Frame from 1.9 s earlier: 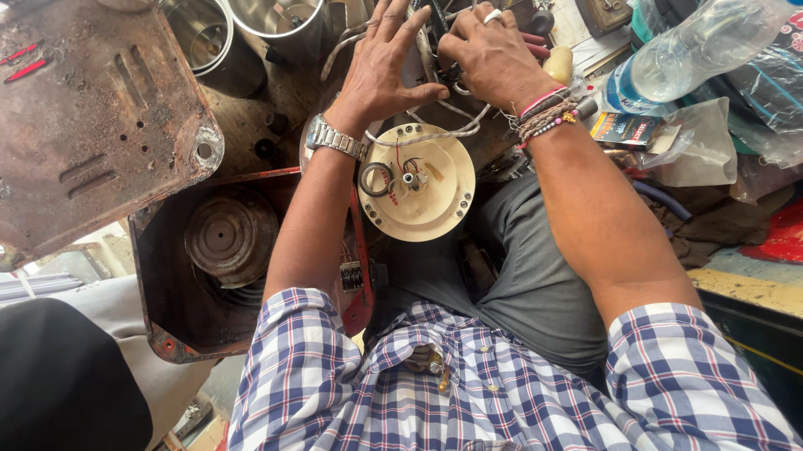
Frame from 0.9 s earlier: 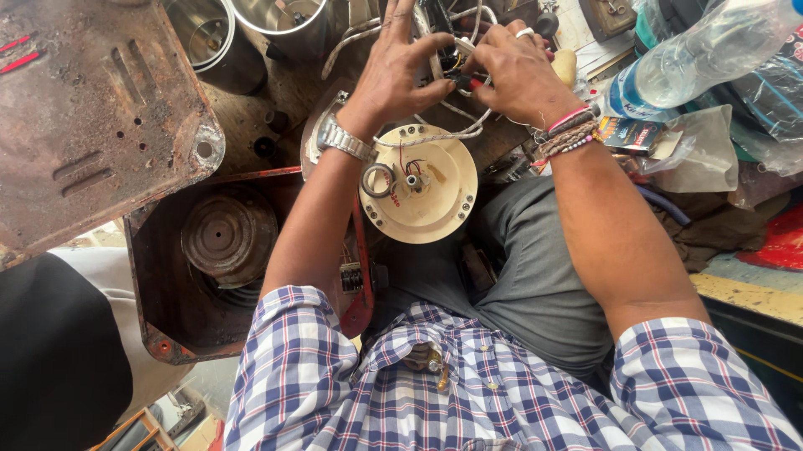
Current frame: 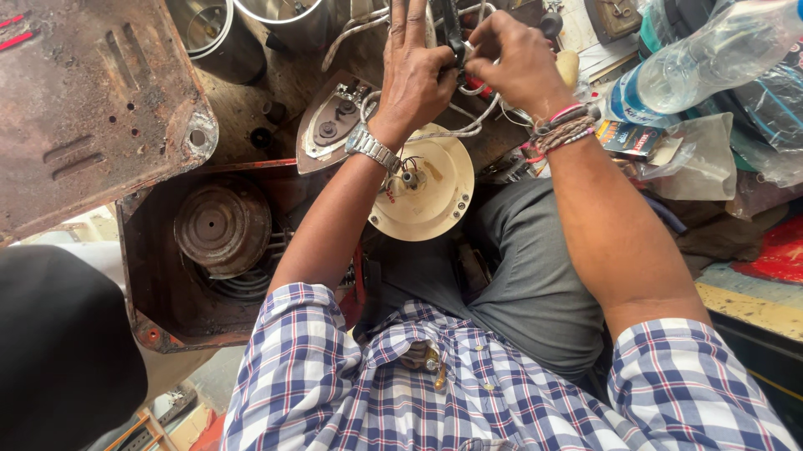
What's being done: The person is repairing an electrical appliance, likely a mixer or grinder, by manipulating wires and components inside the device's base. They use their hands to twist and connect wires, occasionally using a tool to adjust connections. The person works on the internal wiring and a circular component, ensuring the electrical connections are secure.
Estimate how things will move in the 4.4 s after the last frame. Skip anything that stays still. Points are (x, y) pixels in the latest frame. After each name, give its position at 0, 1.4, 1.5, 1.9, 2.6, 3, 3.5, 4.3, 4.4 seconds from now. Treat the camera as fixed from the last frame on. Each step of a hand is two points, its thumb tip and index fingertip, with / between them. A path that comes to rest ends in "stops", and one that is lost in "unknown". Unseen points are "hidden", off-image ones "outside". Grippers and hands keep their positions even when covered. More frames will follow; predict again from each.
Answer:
white braided power cord: (484, 115) (481, 118) (482, 119) (484, 116) (483, 123) (473, 131) (484, 114) stops
right hand: (470, 60)/(481, 42) (473, 84)/(475, 60) (472, 78)/(475, 59) (465, 51)/(477, 56) (461, 78)/(463, 59) (469, 66)/(470, 66) (463, 93)/(469, 78) (479, 64)/(469, 67) (472, 68)/(472, 72)

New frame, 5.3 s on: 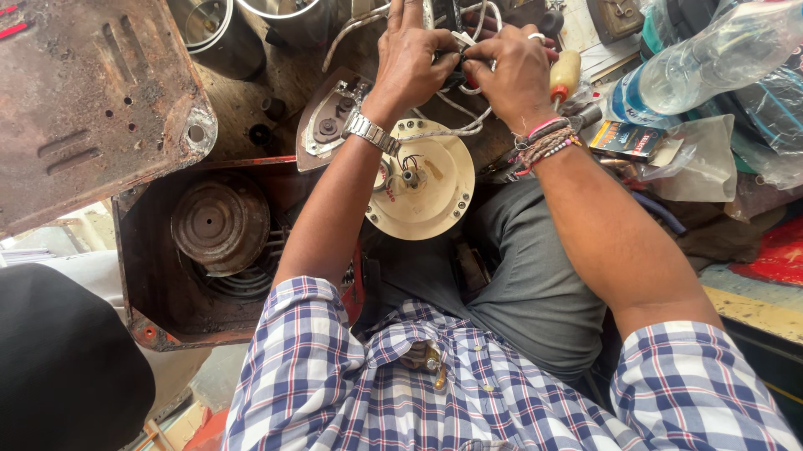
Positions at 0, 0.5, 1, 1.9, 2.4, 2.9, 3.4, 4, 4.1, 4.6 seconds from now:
white braided power cord: (484, 115) (488, 115) (483, 116) (484, 116) (479, 121) (479, 120) (487, 113) (472, 131) (472, 129) (491, 118)
left hand: (454, 59)/(455, 50) (447, 67)/(449, 57) (444, 65)/(447, 54) (442, 68)/(445, 58) (444, 67)/(444, 56) (446, 62)/(444, 56) (449, 64)/(448, 55) (447, 65)/(445, 53) (449, 65)/(446, 48) (368, 165)/(366, 145)
right hand: (466, 65)/(471, 54) (464, 78)/(462, 74) (460, 62)/(461, 52) (457, 73)/(464, 63) (461, 78)/(465, 62) (459, 62)/(464, 56) (472, 49)/(476, 45) (464, 58)/(468, 60) (465, 58)/(466, 58) (499, 43)/(510, 34)

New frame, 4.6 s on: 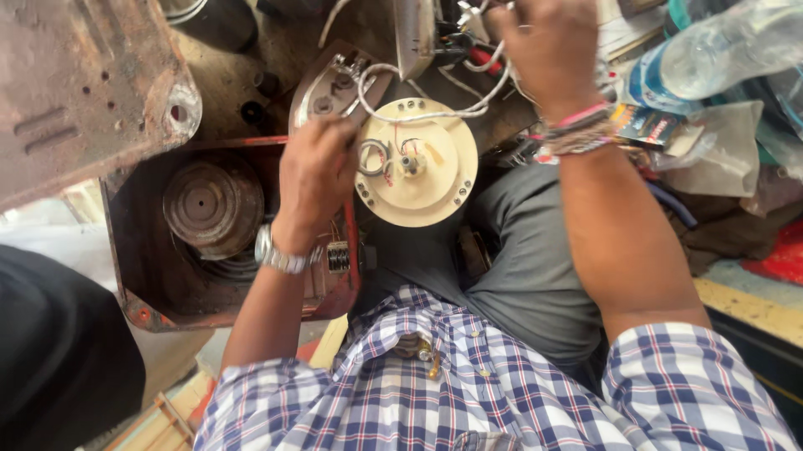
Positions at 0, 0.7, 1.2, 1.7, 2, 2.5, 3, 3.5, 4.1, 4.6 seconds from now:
roll of black electrical tape: (371, 157) (366, 152) (408, 88) (437, 80) (379, 84) (334, 65) (388, 64) (404, 72) (410, 86) (365, 124)
white braided power cord: (489, 96) (477, 101) (461, 94) stops
strip of black tape: hidden hidden hidden hidden hidden (407, 62) (417, 62) (419, 87) (445, 96) (466, 57)
left hand: (359, 145)/(357, 123) (369, 177)/(368, 157) (407, 129)/(408, 99) (450, 101)/(426, 94) (411, 94)/(376, 103) (371, 68)/(345, 53) (396, 62)/(384, 61) (402, 78)/(389, 74) (428, 105)/(428, 89) (357, 83)/(372, 93)
right hand: (498, 14)/(511, 5) (481, 40)/(481, 28) (421, 110)/(409, 63) (444, 54)/(451, 52) (448, 55)/(452, 56) (448, 59)/(448, 60) (426, 84)/(416, 55) (422, 103)/(485, 7) (442, 124)/(435, 108) (536, 87)/(512, 124)

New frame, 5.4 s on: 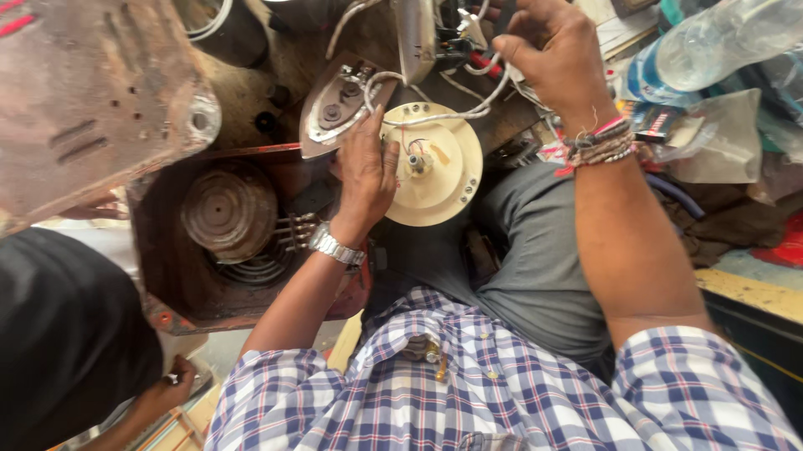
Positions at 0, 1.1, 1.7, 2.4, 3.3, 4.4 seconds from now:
white braided power cord: (489, 98) (489, 98) (489, 98) (469, 118) (485, 101) (491, 106)
strip of black tape: (506, 18) (474, 5) (470, 44) (468, 36) (467, 36) (475, 39)
left hand: (395, 146)/(380, 108) (452, 41)/(450, 41) (451, 49)/(447, 43) (452, 51)/(459, 36) (458, 60)/(464, 33) (458, 38)/(461, 21)
right hand: (503, 45)/(507, 8) (472, 27)/outside (473, 28)/outside (483, 43)/(484, 37) (494, 35)/(496, 22) (481, 38)/(488, 24)

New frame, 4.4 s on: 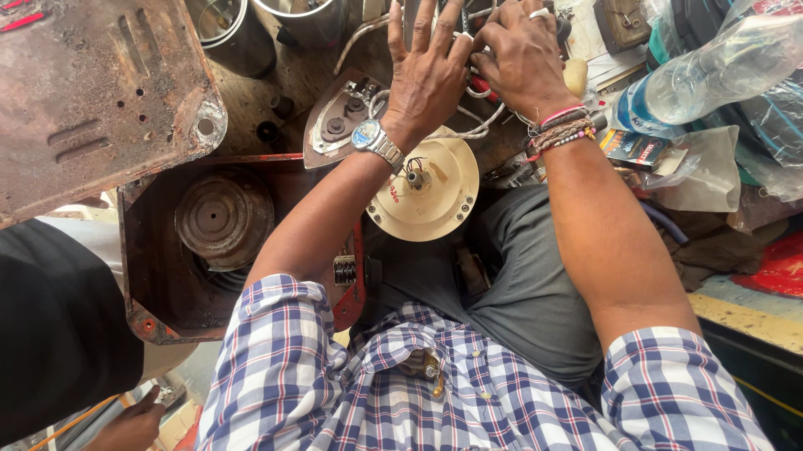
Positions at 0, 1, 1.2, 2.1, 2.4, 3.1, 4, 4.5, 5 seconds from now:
left hand: (456, 58)/(460, 43) (461, 54)/(479, 32) (471, 57)/(475, 42) (460, 58)/(463, 33) (469, 63)/(468, 51) (448, 66)/(449, 47) (455, 64)/(451, 60) (458, 64)/(459, 55) (456, 70)/(466, 51)
right hand: (477, 60)/(485, 47) (483, 60)/(490, 47) (485, 59)/(490, 47) (487, 44)/(489, 40) (487, 43)/(487, 39) (475, 63)/(473, 56) (471, 73)/(479, 62) (477, 77)/(479, 64) (477, 58)/(476, 67)

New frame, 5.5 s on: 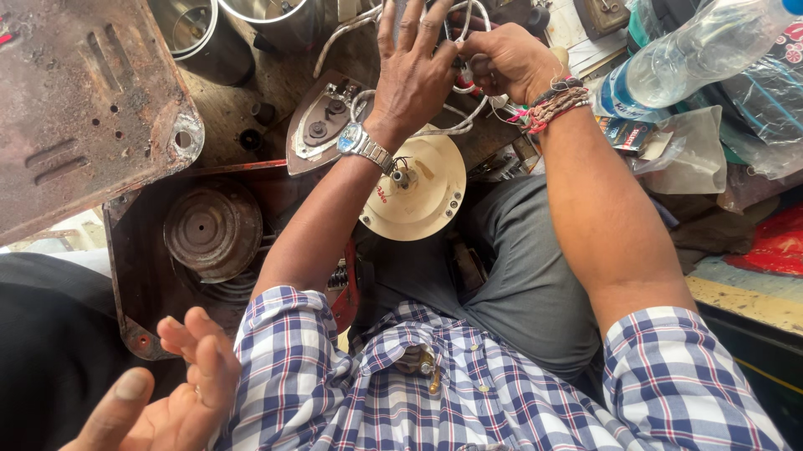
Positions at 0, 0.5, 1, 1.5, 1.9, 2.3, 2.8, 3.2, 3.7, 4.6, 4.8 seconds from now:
strip of black tape: hidden hidden hidden (452, 47) (447, 51) (441, 55) (447, 55) (453, 65) (450, 62) (446, 56) (447, 53)
left hand: (449, 65)/(449, 49) (450, 57)/(453, 49) (446, 47)/(447, 43) (448, 47)/(443, 43) (438, 49)/(437, 45) (429, 61)/(426, 51) (436, 62)/(430, 52) (444, 76)/(439, 51) (446, 42)/(440, 41) stops
right hand: (462, 41)/(472, 54) (465, 49)/(467, 45) (465, 49)/(465, 40) (460, 45)/(469, 27) (451, 58)/(462, 42) (443, 57)/(449, 45) (448, 62)/(452, 62) (457, 48)/(452, 58) (453, 71)/(454, 62) (454, 54)/(459, 37) (454, 50)/(458, 35)

